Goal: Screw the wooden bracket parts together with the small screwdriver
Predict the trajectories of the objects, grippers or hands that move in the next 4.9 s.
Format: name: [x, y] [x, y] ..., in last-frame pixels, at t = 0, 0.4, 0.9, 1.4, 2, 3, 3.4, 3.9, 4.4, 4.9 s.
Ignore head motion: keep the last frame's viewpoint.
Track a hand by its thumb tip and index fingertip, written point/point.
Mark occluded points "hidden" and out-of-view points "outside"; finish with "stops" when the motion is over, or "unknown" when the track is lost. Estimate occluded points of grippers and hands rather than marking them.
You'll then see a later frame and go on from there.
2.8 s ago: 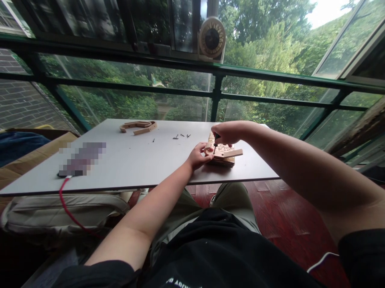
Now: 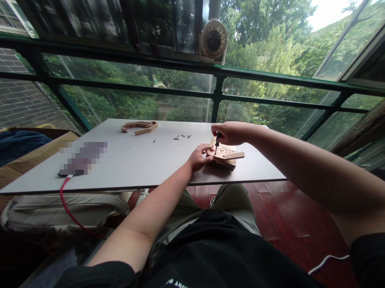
small black screwdriver: [217, 142] [216, 143] [219, 144] [226, 145] [227, 144] [232, 143] [227, 143] [223, 144] stops
right hand: [220, 140]/[216, 137] [221, 142]/[216, 141] [221, 143]/[218, 143] [230, 143]/[228, 143] [231, 144]/[229, 145] [235, 141]/[233, 142] [232, 141]/[228, 140] [227, 144]/[224, 143] stops

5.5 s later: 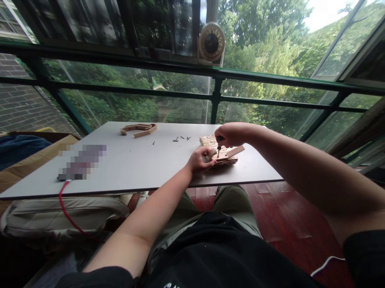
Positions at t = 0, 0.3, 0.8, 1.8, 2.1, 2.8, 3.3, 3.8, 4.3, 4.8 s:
left hand: [215, 162]/[212, 157] [215, 162]/[212, 157] [215, 161]/[211, 156] [217, 164]/[210, 158] [216, 164]/[212, 157] [214, 160]/[212, 157] [214, 160]/[211, 158] [210, 154]/[212, 155] stops
right hand: [223, 144]/[221, 146] [219, 144]/[225, 145] [219, 144]/[221, 144] [218, 147]/[225, 143] [214, 146]/[221, 145] [219, 152]/[223, 150] [218, 150]/[219, 148] [223, 150]/[216, 149] [219, 150]/[223, 152] [224, 152]/[219, 151]

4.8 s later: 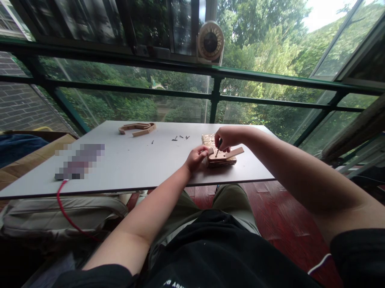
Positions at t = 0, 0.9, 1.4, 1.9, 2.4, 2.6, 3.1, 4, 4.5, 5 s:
right hand: [223, 151]/[218, 150] [220, 149]/[219, 150] [216, 144]/[218, 149] [216, 145]/[218, 149] [221, 151]/[218, 151] [220, 150]/[219, 151] [215, 149]/[225, 153] [217, 146]/[214, 144] [215, 144]/[222, 148] [212, 145]/[225, 149]

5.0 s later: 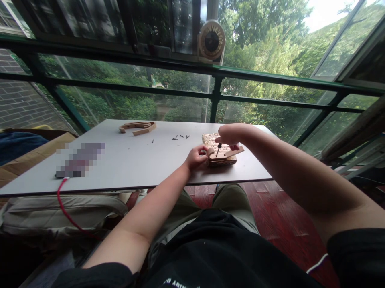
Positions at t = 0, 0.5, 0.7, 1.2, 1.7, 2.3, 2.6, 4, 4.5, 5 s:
right hand: [213, 145]/[225, 148] [219, 144]/[221, 147] [215, 145]/[218, 146] [215, 144]/[228, 147] [215, 144]/[227, 146] [223, 147]/[217, 145] [220, 149]/[219, 146] [220, 148]/[214, 141] [218, 148]/[219, 148] [217, 149]/[221, 149]

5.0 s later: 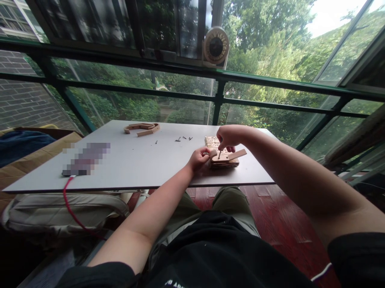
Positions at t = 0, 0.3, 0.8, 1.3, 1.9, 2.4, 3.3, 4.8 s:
right hand: [220, 151]/[224, 151] [224, 151]/[218, 149] [223, 152]/[227, 151] [220, 153]/[218, 153] [216, 150]/[218, 151] [218, 150]/[218, 139] [220, 150]/[221, 145] [218, 156]/[218, 155]

